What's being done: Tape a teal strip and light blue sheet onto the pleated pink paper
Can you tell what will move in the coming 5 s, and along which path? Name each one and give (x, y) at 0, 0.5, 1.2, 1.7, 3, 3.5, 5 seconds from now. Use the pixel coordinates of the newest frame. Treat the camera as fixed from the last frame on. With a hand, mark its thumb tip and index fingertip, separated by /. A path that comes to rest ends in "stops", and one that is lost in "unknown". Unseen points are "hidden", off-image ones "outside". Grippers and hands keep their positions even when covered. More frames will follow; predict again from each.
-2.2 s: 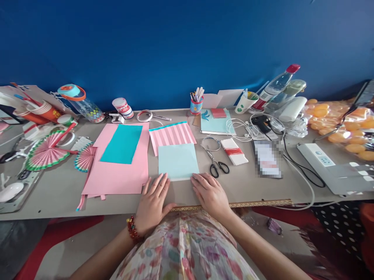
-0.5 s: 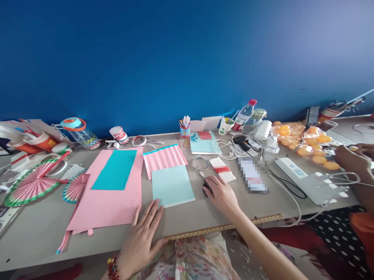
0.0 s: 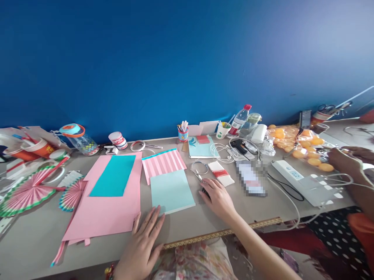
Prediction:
slim craft knife: (154, 146) (154, 146) (166, 141) (216, 217) (212, 225) (214, 227) (210, 228)
left hand: (157, 237)/(165, 216) (168, 233)/(174, 214) (165, 233)/(172, 216) (184, 241)/(189, 217) (194, 250)/(195, 217) unknown
right hand: (203, 190)/(200, 184) (174, 163)/(172, 162) (168, 143)/(168, 143) (230, 227)/(222, 221) (228, 237)/(216, 225) (229, 237)/(217, 226) (225, 237)/(213, 227)

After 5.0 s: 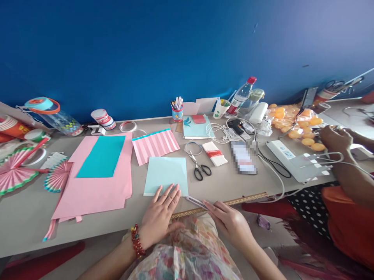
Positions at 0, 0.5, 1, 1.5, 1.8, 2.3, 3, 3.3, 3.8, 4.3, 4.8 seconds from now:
slim craft knife: (200, 204) (195, 203) (196, 203) (194, 203) (195, 203) (192, 203) (190, 203) (189, 202) (188, 203) (185, 202) (182, 202)
right hand: (213, 212)/(203, 202) (210, 211)/(200, 202) (209, 211)/(200, 201) (209, 211)/(200, 202) (209, 212)/(199, 202) (206, 211)/(197, 202) (203, 210)/(195, 202) (203, 210)/(194, 201) (202, 210)/(193, 202) (197, 209)/(189, 201) (195, 209)/(187, 201)

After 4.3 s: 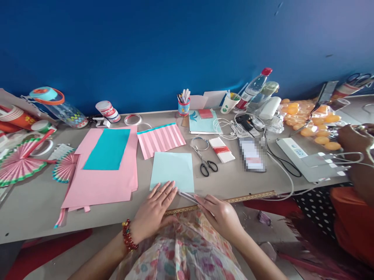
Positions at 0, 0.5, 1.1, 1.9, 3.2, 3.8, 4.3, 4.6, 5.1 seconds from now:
light blue paper sheet: (172, 171) (172, 171) (172, 171) (172, 172) (170, 165) (169, 162) stops
slim craft knife: (191, 198) (188, 197) (186, 198) (183, 197) (182, 189) (182, 182) (180, 182) (178, 182) (175, 183)
left hand: (175, 217)/(178, 190) (172, 217)/(174, 190) (172, 218)/(174, 189) (166, 217)/(168, 191) (168, 207)/(169, 183) (162, 196)/(165, 176) (161, 201)/(165, 178) (161, 201)/(164, 178) unknown
right hand: (203, 206)/(194, 196) (201, 205)/(193, 196) (198, 205)/(190, 197) (195, 204)/(188, 196) (194, 196)/(186, 188) (193, 184)/(185, 179) (191, 185)/(183, 181) (191, 185)/(183, 182) (188, 186)/(180, 182)

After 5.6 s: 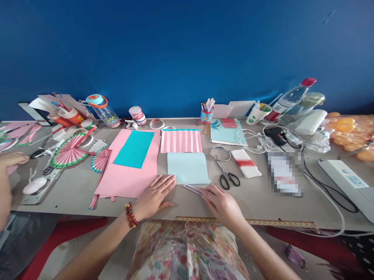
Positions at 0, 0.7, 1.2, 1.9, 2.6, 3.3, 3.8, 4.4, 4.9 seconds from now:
slim craft knife: (195, 190) (192, 190) (191, 189) (188, 190) (187, 190) stops
left hand: (173, 205)/(178, 182) (174, 205)/(178, 182) (170, 199)/(176, 180) (167, 199)/(175, 182) (164, 194)/(173, 180) (163, 194)/(172, 183) unknown
right hand: (207, 195)/(199, 191) (203, 195)/(196, 191) (203, 195)/(195, 190) (200, 195)/(193, 190) (199, 195)/(191, 191) (197, 195)/(190, 191) (196, 195)/(189, 191) stops

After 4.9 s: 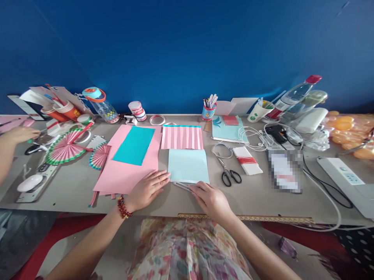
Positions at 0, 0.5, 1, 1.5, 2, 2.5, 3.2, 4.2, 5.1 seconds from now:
slim craft knife: (187, 187) (185, 194) (195, 175) (194, 176) (191, 175) (193, 175) (192, 175) (192, 175) (194, 167)
narrow light blue paper strip: hidden hidden (187, 185) (185, 188) (190, 196) (187, 203) (184, 210) (202, 161) (194, 159)
left hand: (162, 189)/(173, 179) (164, 187)/(172, 180) (168, 182)/(170, 183) (167, 184)/(171, 185) (167, 189)/(171, 188) (167, 188)/(167, 190) (163, 190)/(167, 192) (182, 176)/(180, 181) (185, 157)/(183, 162)
right hand: (197, 192)/(190, 187) (198, 197)/(190, 193) (207, 182)/(201, 175) (188, 181)/(181, 176) (179, 184)/(175, 180) (180, 182)/(175, 179) (181, 181)/(174, 179) (191, 171)/(190, 173) (196, 161)/(191, 160)

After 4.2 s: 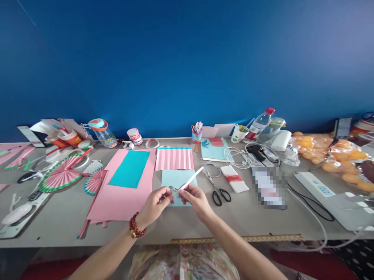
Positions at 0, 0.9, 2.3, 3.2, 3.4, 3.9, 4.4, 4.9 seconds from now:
slim craft knife: (181, 193) (182, 186) (192, 189) (187, 188) stops
narrow light blue paper strip: (191, 180) (183, 179) (182, 186) (175, 180) (167, 175) (168, 182) (173, 180) (183, 172)
white tape backing strip: hidden hidden hidden (203, 173) (209, 171) (202, 160) (197, 160) (197, 160)
left hand: (174, 195)/(172, 201) (176, 177)/(175, 182) (176, 186)/(178, 191) (154, 183)/(158, 186) (145, 180)/(148, 181) (156, 180)/(158, 184) (165, 178)/(165, 184) (174, 191)/(176, 180)
right hand: (181, 190)/(181, 193) (185, 180)/(180, 179) (186, 186)/(182, 187) (213, 172)/(212, 174) (228, 169)/(227, 170) (217, 148)/(217, 150) (181, 190)/(181, 179) (197, 173)/(196, 174)

